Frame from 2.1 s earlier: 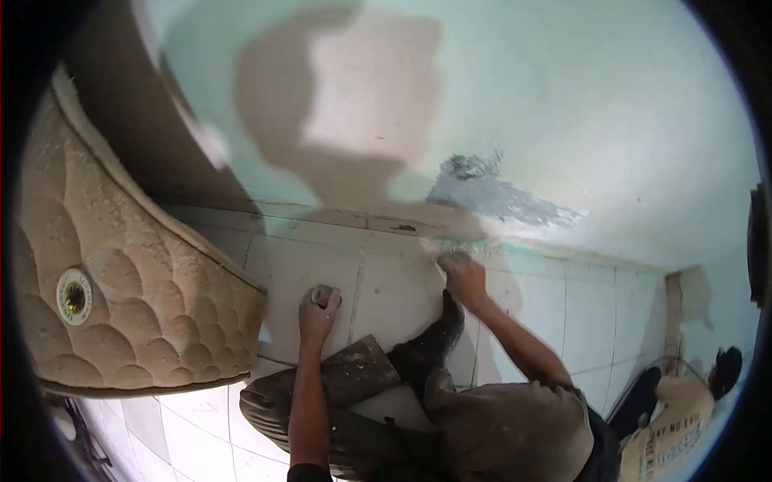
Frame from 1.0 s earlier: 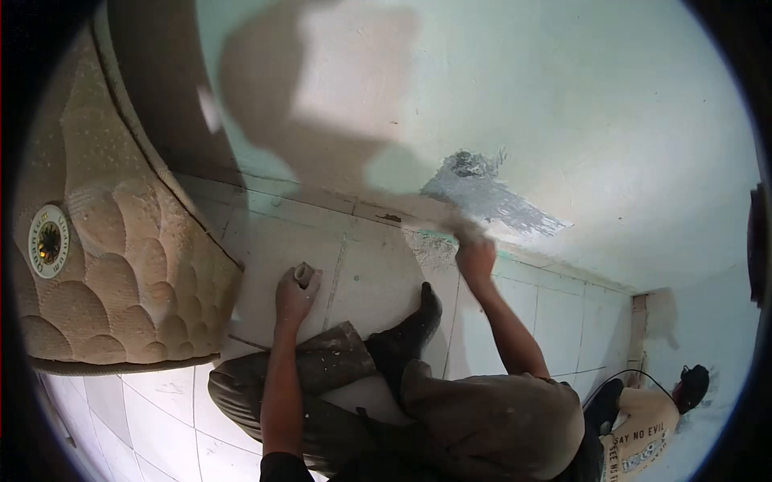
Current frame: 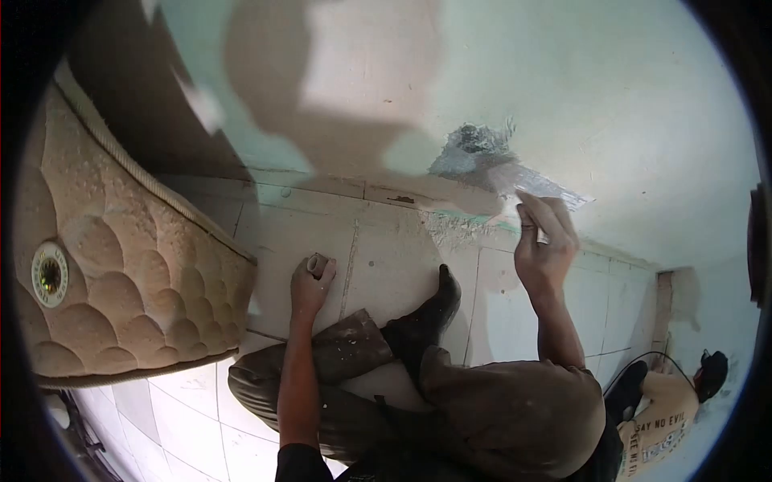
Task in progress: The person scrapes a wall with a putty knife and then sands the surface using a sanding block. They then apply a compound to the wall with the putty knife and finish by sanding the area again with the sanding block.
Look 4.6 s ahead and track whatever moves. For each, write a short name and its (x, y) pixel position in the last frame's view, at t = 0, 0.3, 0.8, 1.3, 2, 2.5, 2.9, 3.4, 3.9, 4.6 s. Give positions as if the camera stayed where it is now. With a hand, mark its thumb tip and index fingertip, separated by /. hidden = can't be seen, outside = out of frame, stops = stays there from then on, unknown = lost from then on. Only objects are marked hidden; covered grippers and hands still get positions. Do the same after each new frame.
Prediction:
flat cream putty knife: (526, 207) (436, 231) (450, 214) (474, 191) (464, 195) (488, 190) (457, 222) (437, 230) (444, 219) (499, 204)
right hand: (524, 212)/(521, 192) (456, 244)/(442, 235) (463, 224)/(449, 206) (490, 207)/(473, 184) (470, 203)/(464, 190) (504, 208)/(493, 184) (476, 240)/(463, 216) (449, 251)/(438, 229) (460, 232)/(450, 213) (506, 219)/(508, 205)

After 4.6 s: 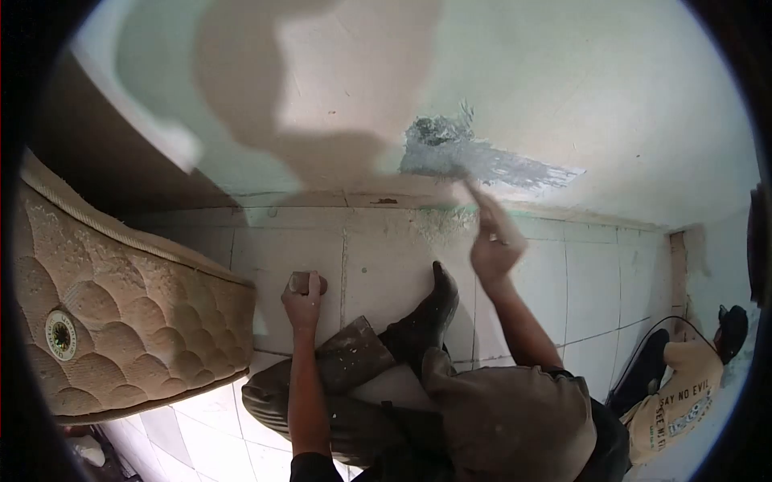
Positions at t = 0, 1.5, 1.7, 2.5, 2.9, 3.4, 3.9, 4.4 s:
flat cream putty knife: (474, 195) (477, 199) (423, 233) (453, 194) (444, 188) (360, 208) (440, 185) (429, 184)
left hand: (313, 275)/(312, 282) (318, 274)/(314, 280) (320, 277)/(314, 280) (321, 279)/(316, 271) (325, 271)/(320, 265) (318, 279)/(315, 272) stops
right hand: (485, 210)/(484, 194) (486, 195)/(479, 177) (428, 230)/(422, 220) (450, 194)/(455, 183) (446, 192)/(443, 176) (376, 218)/(362, 201) (444, 191)/(444, 180) (439, 194)/(430, 174)

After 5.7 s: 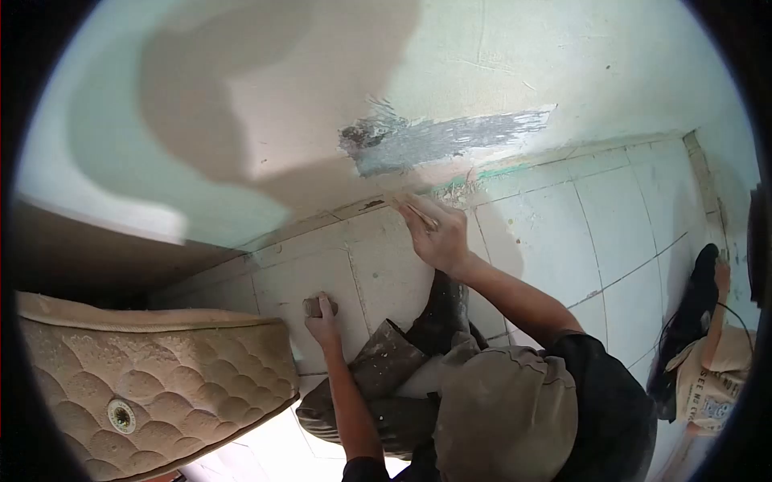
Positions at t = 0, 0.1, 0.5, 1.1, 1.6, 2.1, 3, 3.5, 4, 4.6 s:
flat cream putty knife: (413, 208) (405, 196) (392, 184) (384, 187) (367, 185) (369, 178) (346, 166) (382, 191) (368, 193) (363, 185)
rolled brown sandpaper block: (318, 307) (318, 308) (324, 312) (383, 298) stops
left hand: (322, 296)/(325, 297) (322, 297)/(323, 296) (334, 303)/(326, 302) (373, 206)/(378, 205) (344, 180)/(350, 189) (344, 175)/(357, 178) (323, 172)/(334, 167) (357, 192)/(364, 189) (342, 192)/(349, 187) (339, 182)/(351, 184)
right hand: (406, 206)/(401, 193) (406, 201)/(403, 187) (393, 184)/(392, 170) (398, 180)/(396, 178) (372, 178)/(367, 183) (372, 173)/(374, 166) (347, 167)/(355, 162) (386, 188)/(385, 181) (367, 187)/(363, 189) (361, 181)/(357, 186)

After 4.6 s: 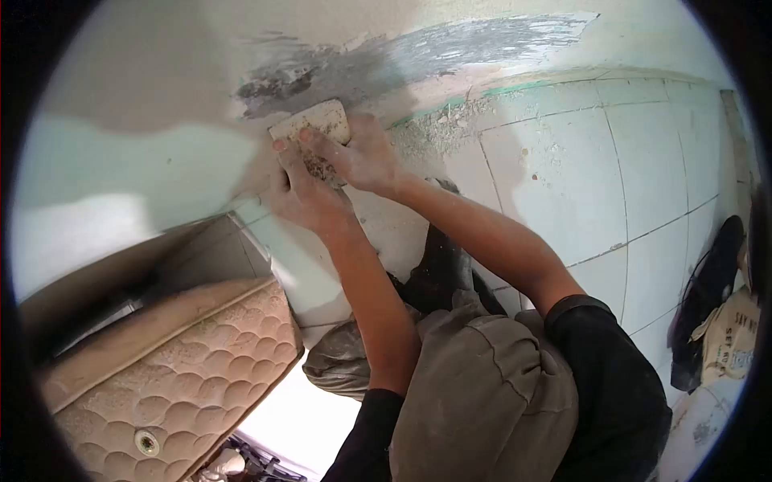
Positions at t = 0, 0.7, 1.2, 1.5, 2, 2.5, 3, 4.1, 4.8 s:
flat cream putty knife: (311, 137) (284, 128) (317, 139) (309, 135) (101, 141) (355, 180) (355, 190) (346, 176) (343, 171)
left hand: (276, 144)/(299, 136) (282, 146)/(304, 119) (280, 145)/(299, 137) (269, 143)/(290, 129) (176, 169)/(192, 149) (322, 251)/(319, 248) (341, 257)/(331, 253) (347, 251)/(343, 247) (350, 250)/(340, 245)
right hand: (303, 136)/(305, 138) (287, 143)/(314, 139) (313, 137)/(311, 142) (303, 135)/(304, 131) (106, 198)/(114, 171) (347, 189)/(345, 181) (360, 197)/(357, 187) (350, 184)/(359, 179) (352, 187)/(369, 186)

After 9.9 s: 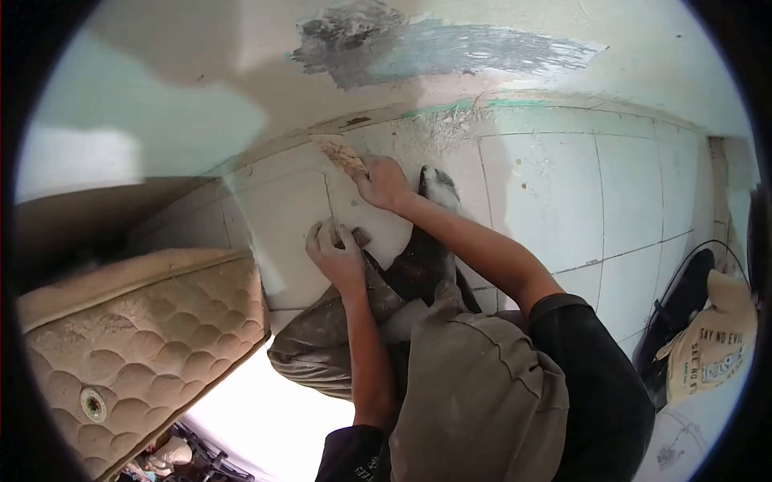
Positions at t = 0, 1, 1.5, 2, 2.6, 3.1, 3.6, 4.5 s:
flat cream putty knife: (341, 154) (419, 60) (349, 92) (327, 97) (347, 88) (349, 102) (383, 119) (348, 95)
rolled brown sandpaper block: (358, 237) (358, 237) (358, 237) (324, 239) (314, 237) (304, 228) (290, 235) (286, 233)
left hand: (341, 230)/(332, 222) (363, 242)/(346, 225) (359, 240)/(340, 228) (329, 235)/(325, 229) (306, 222)/(314, 221) (313, 219)/(299, 216) (295, 225)/(282, 220) (292, 223)/(286, 224)
right hand: (348, 171)/(359, 171) (437, 102)/(421, 60) (372, 111)/(336, 88) (364, 120)/(321, 99) (373, 99)/(340, 81) (368, 110)/(345, 92) (396, 128)/(376, 116) (375, 111)/(337, 92)

